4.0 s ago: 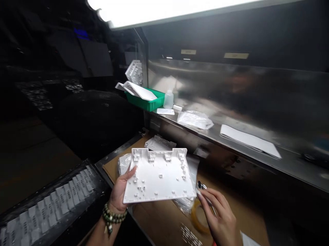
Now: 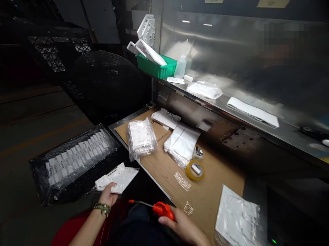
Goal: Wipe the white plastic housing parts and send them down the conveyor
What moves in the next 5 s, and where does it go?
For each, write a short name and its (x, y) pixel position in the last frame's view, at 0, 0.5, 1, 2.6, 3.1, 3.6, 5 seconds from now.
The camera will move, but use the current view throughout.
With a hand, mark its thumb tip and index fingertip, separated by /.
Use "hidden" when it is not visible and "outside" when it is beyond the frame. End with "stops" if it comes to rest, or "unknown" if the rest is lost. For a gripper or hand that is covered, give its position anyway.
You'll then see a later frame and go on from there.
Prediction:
white plastic housing panel: (118, 178) (136, 177) (158, 175) hidden (188, 159) (197, 164) outside
red air blow gun: (162, 210) (175, 208) (209, 186) stops
clear plastic bag: (182, 143) (182, 143) (182, 143) (187, 135) (185, 134) (182, 139) (262, 235)
right hand: (161, 215)/(163, 214) (180, 214)/(177, 216) (212, 189)/(208, 186) unknown

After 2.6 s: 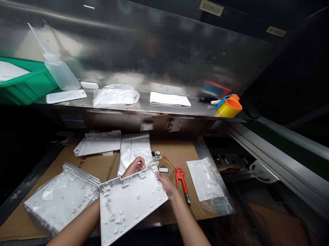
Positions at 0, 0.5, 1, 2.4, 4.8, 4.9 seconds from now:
white plastic housing panel: hidden (151, 184) (161, 185) (240, 202) (216, 182) (216, 182)
white plastic housing panel: hidden hidden hidden outside (216, 185) (182, 194)
clear plastic bag: (135, 152) (132, 151) (131, 159) (240, 199) (222, 187) (222, 187)
left hand: (146, 166)/(144, 165) (140, 163)/(140, 161) (147, 161)/(148, 153) outside/(283, 226) (196, 196)/(175, 157) unknown

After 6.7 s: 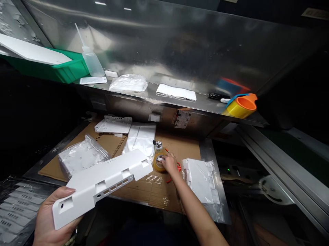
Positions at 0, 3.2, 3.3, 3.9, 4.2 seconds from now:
white plastic housing panel: (103, 184) (113, 173) (112, 173) (110, 172) (114, 170)
small white wiping pad: (161, 159) (133, 168) (127, 177) (107, 189) (156, 166)
left hand: (80, 193)/(88, 176) (83, 189)/(85, 165) (84, 188)/(86, 165) (90, 189)/(92, 165) (73, 180)/(86, 163)
right hand: (161, 156)/(161, 154) (136, 171)/(135, 171) (129, 178)/(128, 177) (113, 190)/(111, 189) (155, 165)/(157, 162)

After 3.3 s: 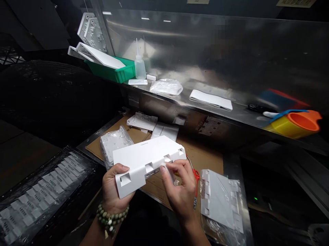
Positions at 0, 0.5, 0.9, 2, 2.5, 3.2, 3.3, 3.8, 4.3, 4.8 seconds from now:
white plastic housing panel: (148, 161) (147, 159) (148, 159) (148, 161) (155, 169) (152, 163) (152, 164) (161, 157) (152, 152) (146, 153)
small white wiping pad: (162, 167) (146, 172) (188, 165) (199, 163) (200, 161) (204, 165) (202, 166) (174, 173) (136, 181) (161, 168)
left hand: (130, 166)/(130, 149) (134, 168)/(134, 150) (121, 158)/(129, 148) (101, 160)/(127, 148) (129, 156)/(136, 156) (140, 169)/(144, 165) (141, 170)/(145, 166) (129, 147)/(143, 144) (142, 148)/(133, 135) (124, 149)/(131, 140)
right hand: (165, 169)/(164, 167) (151, 175)/(150, 173) (188, 164)/(189, 162) (200, 162)/(200, 158) (201, 161)/(197, 158) (202, 170)/(206, 162) (198, 171)/(199, 163) (176, 178)/(176, 170) (143, 184)/(138, 177) (164, 172)/(161, 168)

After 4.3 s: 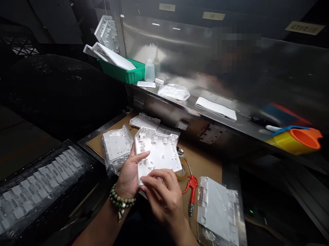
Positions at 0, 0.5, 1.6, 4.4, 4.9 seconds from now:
white plastic housing panel: (157, 154) (151, 155) hidden hidden (71, 211)
small white wiping pad: (142, 182) (166, 172) (184, 149) (179, 170) (179, 170)
left hand: (149, 150)/(140, 135) (131, 149)/(137, 140) unknown
right hand: (148, 186)/(145, 179) (169, 175)/(166, 171) (191, 153)/(188, 151) unknown

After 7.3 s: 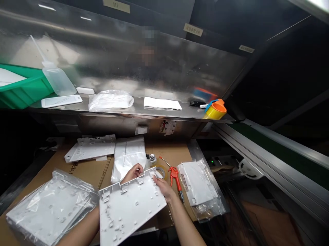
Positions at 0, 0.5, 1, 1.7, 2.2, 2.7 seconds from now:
white plastic housing panel: (131, 206) (143, 182) (159, 187) (181, 195) (173, 189) (125, 234)
clear plastic bag: (129, 156) (131, 157) (133, 159) (167, 184) (169, 186) (128, 239)
right hand: (154, 175)/(148, 180) (169, 173)/(162, 173) (173, 212)/(175, 196) (195, 195)/(193, 185) (187, 201)/(186, 187) (139, 238)/(134, 227)

